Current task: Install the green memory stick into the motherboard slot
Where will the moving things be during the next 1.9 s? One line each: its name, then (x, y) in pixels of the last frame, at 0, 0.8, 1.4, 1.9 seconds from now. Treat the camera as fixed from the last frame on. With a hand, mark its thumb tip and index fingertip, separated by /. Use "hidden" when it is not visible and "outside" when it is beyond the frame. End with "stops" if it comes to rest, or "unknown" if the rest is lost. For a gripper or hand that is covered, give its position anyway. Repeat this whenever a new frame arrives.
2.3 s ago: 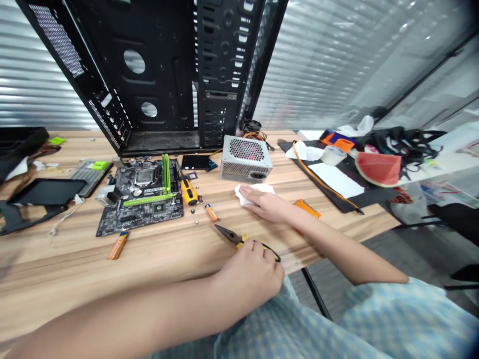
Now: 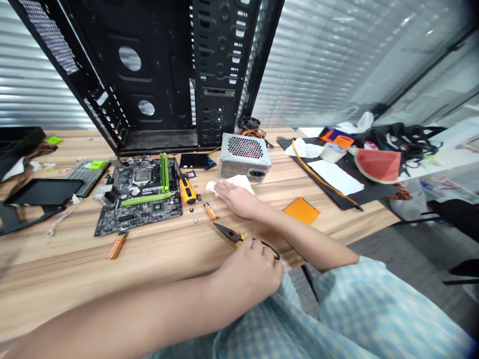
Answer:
white paper tissue: (234, 184) (337, 193) (344, 212) (396, 215)
yellow and black pliers: (243, 239) (240, 238) (240, 239) (239, 226)
left hand: (271, 271)/(267, 268) (267, 268)/(264, 268) (268, 270)/(266, 268) (258, 246)/(259, 245)
right hand: (220, 195)/(212, 190) (354, 188)/(342, 186) (341, 220)/(337, 209) (413, 230)/(361, 183)

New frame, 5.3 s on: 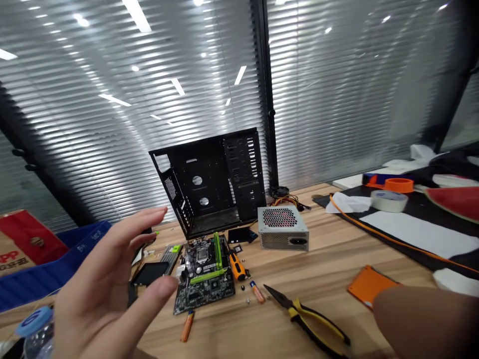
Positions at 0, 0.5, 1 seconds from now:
left hand: (169, 259)/(157, 205) (186, 229)/(177, 209) (195, 228)/(186, 230)

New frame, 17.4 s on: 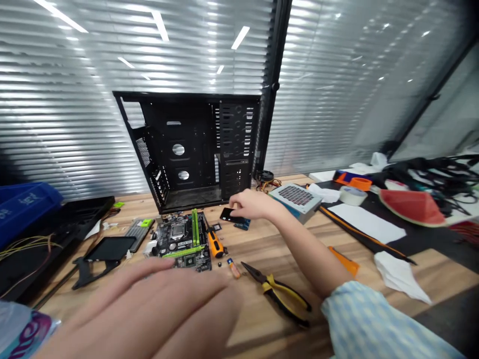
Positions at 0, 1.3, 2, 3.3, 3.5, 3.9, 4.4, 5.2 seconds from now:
grey power supply unit: (296, 201) (294, 206) (308, 204) stops
large orange and black screwdriver: (214, 242) (214, 242) (218, 251) (257, 188) (256, 190) (248, 195) (246, 206) (242, 210)
left hand: (197, 358)/(240, 309) (265, 232)/(242, 228) (219, 233)/(215, 227) (249, 190)/(248, 196) (249, 201)/(250, 202) (250, 203)/(244, 198) (240, 207)/(239, 201) (234, 201)/(239, 190)
right hand: (233, 214)/(232, 211) (287, 188)/(288, 181) (298, 192)/(294, 184) (252, 186)/(248, 187) (249, 183)/(252, 190) (240, 191)/(241, 188) (237, 202)/(242, 199) (240, 206)/(233, 190)

